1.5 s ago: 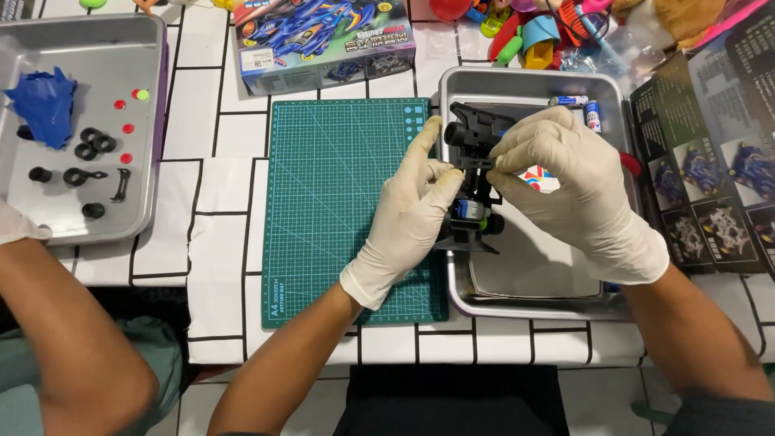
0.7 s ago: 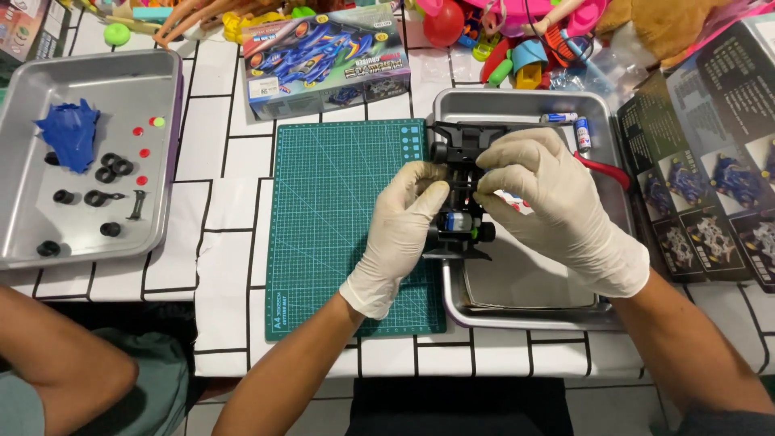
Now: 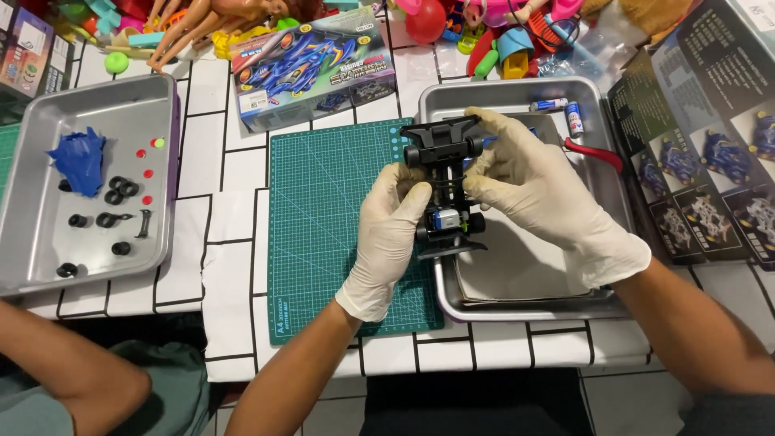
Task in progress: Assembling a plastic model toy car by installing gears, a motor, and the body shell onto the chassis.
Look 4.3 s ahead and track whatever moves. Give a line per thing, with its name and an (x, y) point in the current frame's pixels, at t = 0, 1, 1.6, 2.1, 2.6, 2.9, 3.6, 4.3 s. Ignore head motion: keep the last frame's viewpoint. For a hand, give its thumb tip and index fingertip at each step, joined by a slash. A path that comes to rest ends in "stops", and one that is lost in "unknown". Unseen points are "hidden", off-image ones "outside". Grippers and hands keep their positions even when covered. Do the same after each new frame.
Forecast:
black toy car chassis: (446, 187) (453, 192) (456, 209) (459, 211) (458, 211) (458, 208) (424, 192) (417, 184)
blue car body shell: (489, 142) (489, 142) (489, 142) (489, 142) (489, 142) (489, 142) (491, 156) (512, 130)
left hand: (427, 185)/(427, 169) (438, 193)/(440, 172) (450, 204)/(445, 200) (455, 210)/(448, 200) (447, 204)/(431, 152) (445, 202)/(427, 152) (409, 186)/(397, 147) (404, 185)/(394, 155)
right hand: (466, 186)/(467, 114) (470, 187)/(465, 137) (468, 185)/(469, 137) (476, 173)/(472, 151) (469, 178)/(470, 144) (496, 142)/(483, 128) (510, 175)/(499, 134) (515, 158)/(526, 105)

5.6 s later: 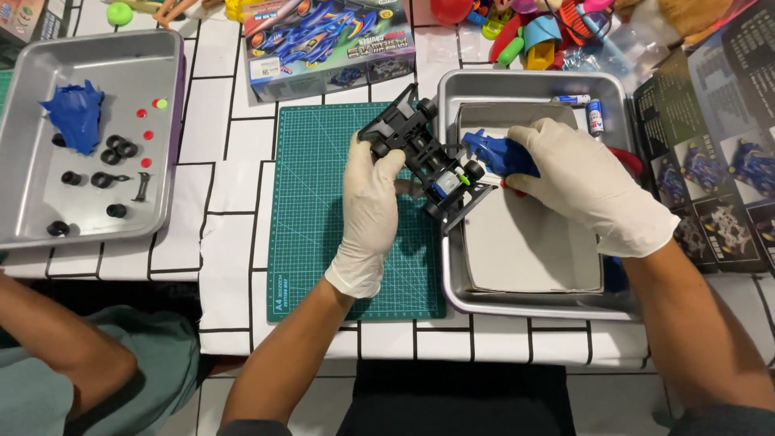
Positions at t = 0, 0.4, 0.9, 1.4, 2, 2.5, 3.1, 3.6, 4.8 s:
black toy car chassis: (426, 159) (420, 155) (470, 168) (444, 160) (444, 173) (437, 148) (455, 161) (462, 157) (454, 165)
blue car body shell: (506, 155) (512, 155) (515, 150) (510, 143) (512, 145) (523, 110) (468, 154) (461, 161) (453, 159)
left hand: (398, 155)/(401, 136) (402, 142)/(376, 88) (446, 147)/(443, 90) (424, 149)/(417, 98) (426, 152)/(429, 103) (414, 140)/(402, 103) (440, 154)/(418, 95) (438, 157)/(421, 96) (424, 144)/(410, 116)
right hand: (511, 183)/(512, 139) (513, 182)/(514, 138) (512, 178)/(515, 131) (527, 168)/(519, 125) (530, 169)/(527, 129) (538, 144)/(551, 82) (488, 184)/(501, 125) (482, 186)/(490, 135) (530, 173)/(495, 136)

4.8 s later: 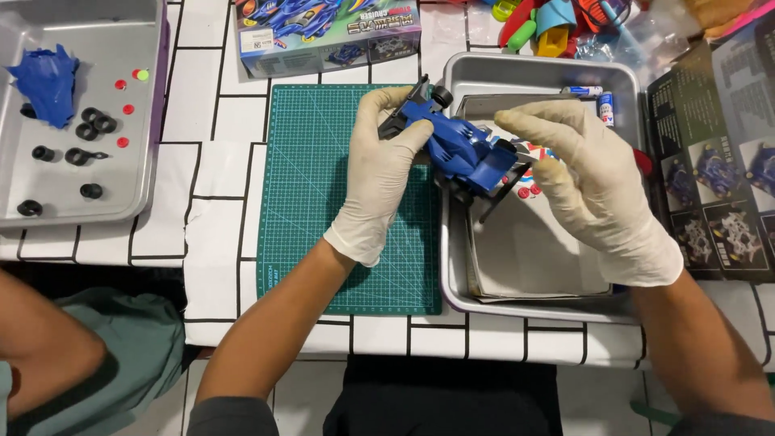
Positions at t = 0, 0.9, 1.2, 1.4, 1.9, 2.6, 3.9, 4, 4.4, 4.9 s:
black toy car chassis: (458, 153) (453, 149) (454, 146) (458, 140) (460, 142) (458, 145) (457, 148) (458, 150) (460, 152) (432, 131)
blue car body shell: (460, 148) (458, 147) (460, 144) (464, 136) (466, 138) (463, 141) (462, 143) (461, 145) (464, 149) (438, 128)
left hand: (426, 128)/(413, 97) (431, 122)/(413, 95) (437, 123)/(438, 117) (452, 127)/(448, 113) (465, 138)/(459, 113) (467, 141)/(473, 135) (467, 140)/(474, 145) (465, 141)/(473, 146) (465, 140)/(474, 146) (442, 120)/(446, 114)
right hand: (543, 167)/(506, 123) (490, 188)/(481, 147) (497, 183)/(486, 146) (505, 183)/(491, 144) (499, 179)/(489, 143) (495, 185)/(487, 151) (481, 178)/(489, 149) (479, 178)/(489, 150) (477, 179)/(488, 151) (499, 158)/(514, 134)

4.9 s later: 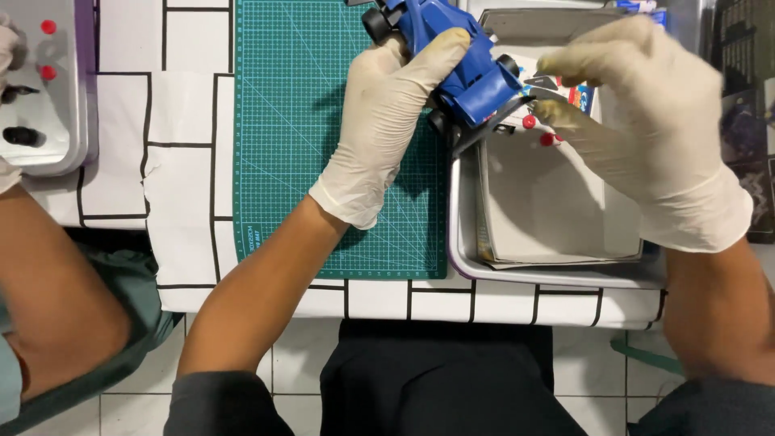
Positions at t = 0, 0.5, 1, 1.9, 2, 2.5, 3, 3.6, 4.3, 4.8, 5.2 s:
black toy car chassis: (446, 58) (434, 34) (418, 10) outside (500, 7) (507, 29) (514, 35) (524, 14) (516, 10) outside outside
blue car body shell: (454, 53) (441, 31) (428, 8) outside (507, 2) (525, 20) (530, 25) (534, 7) (527, 4) outside outside
small black body clip: (504, 128) (503, 131) (523, 106) (581, 62) (577, 72) hidden hidden hidden hidden hidden hidden
small red roller: (529, 121) (529, 121) (529, 121) (529, 121) (529, 121) (529, 121) (529, 121) (529, 121) (529, 121) (529, 121) (565, 88)
left hand: (462, 41)/(464, 35) (447, 23)/(456, 18) outside outside outside (541, 9)/outside (544, 13)/outside (550, 10)/outside (540, 3)/outside outside outside
right hand: (529, 95)/(554, 63) (518, 137)/(507, 128) (525, 122)/(524, 106) (577, 66)/(603, 55) (583, 76)/(601, 65) (603, 64)/(620, 65) (613, 48)/(637, 68) (632, 41)/(642, 37) (577, 48)/(626, 35) (533, 119)/(531, 106) (534, 125)/(530, 120)

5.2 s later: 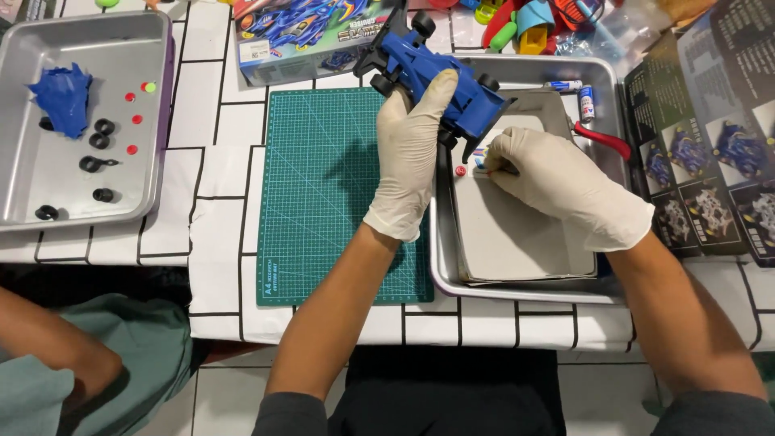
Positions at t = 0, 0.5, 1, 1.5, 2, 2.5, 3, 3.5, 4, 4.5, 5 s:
blue car body shell: (441, 82) (446, 84) (454, 90) (453, 88) (451, 87) (427, 74) (428, 75) (427, 77) (429, 80) (441, 87) (437, 70)
small red roller: (504, 146) (527, 108) (520, 110) (522, 110) (521, 107) (490, 95) (484, 99) (483, 102) (484, 104) (498, 122) (494, 105)
left hand: (451, 76)/(445, 69) (458, 79)/(451, 80) (466, 85)/(461, 77) (464, 83)/(460, 82) (462, 82)/(459, 76) (437, 70)/(437, 66) (441, 71)/(444, 75) (439, 73)/(442, 77) (442, 74)/(446, 75) (446, 76)/(450, 78) (447, 78)/(444, 67)
right hand: (498, 175)/(495, 171) (533, 107)/(529, 103) (537, 109)/(527, 107) (526, 107)/(527, 101) (509, 113)/(529, 90) (539, 166)/(524, 144) (527, 185)/(514, 181) (524, 189)/(514, 189) (519, 194)/(500, 191) (526, 185)/(515, 178) (537, 138)/(525, 132)

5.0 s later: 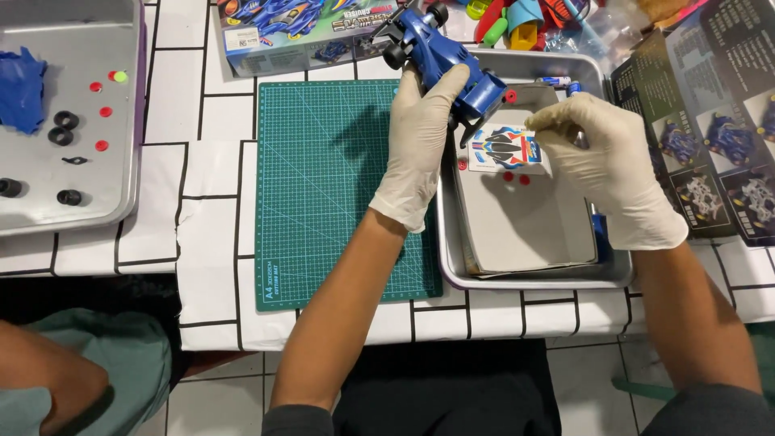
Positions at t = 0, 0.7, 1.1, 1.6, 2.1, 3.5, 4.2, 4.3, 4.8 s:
black toy car chassis: (443, 65) (461, 80) (463, 82) (473, 81) (475, 79) (480, 84) stops
blue car body shell: (449, 61) (467, 76) (470, 78) (481, 77) (483, 79) stops
small red roller: (510, 96) (519, 116) hidden hidden hidden hidden hidden hidden hidden
left hand: (462, 69)/(454, 59) (478, 79)/(469, 70) (482, 83)/(471, 71) (497, 89)/(483, 74) (505, 92)/(466, 66) (502, 94)/(487, 75) (507, 96)/(496, 79) (508, 96)/(496, 75) (503, 94)/(489, 74)
right hand: (543, 130)/(534, 124) (530, 115)/(531, 95) (523, 118)/(528, 99) (521, 118)/(526, 101) (526, 128)/(522, 101) (533, 118)/(525, 98) (538, 125)/(532, 81) (536, 124)/(534, 74) (531, 120)/(535, 73)

